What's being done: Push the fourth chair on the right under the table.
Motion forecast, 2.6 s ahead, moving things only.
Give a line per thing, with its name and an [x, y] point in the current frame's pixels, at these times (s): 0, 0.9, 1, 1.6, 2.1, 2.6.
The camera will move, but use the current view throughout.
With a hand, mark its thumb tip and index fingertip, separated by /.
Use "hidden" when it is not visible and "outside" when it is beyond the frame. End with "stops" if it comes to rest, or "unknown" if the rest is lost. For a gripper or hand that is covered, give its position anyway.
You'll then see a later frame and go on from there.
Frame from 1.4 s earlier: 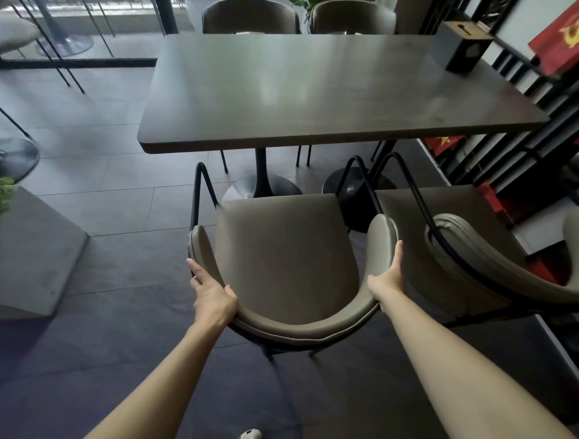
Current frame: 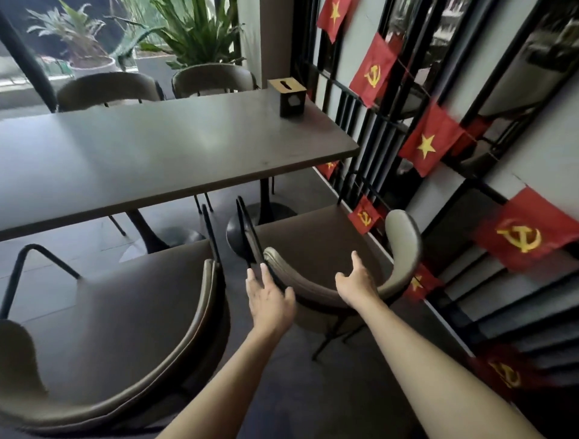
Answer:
grey padded chair with black metal arms: [327, 258] [326, 266] [326, 266] [322, 270] [314, 269] [313, 268]
left hand: [289, 285]/[260, 263] [311, 281]/[284, 255] [313, 282]/[285, 255] [300, 292]/[272, 258] [284, 289]/[258, 255] [284, 287]/[266, 252]
right hand: [340, 272]/[356, 249] [405, 250]/[424, 227] [406, 248]/[423, 224] [396, 250]/[411, 225] [388, 252]/[402, 228] [385, 249]/[399, 225]

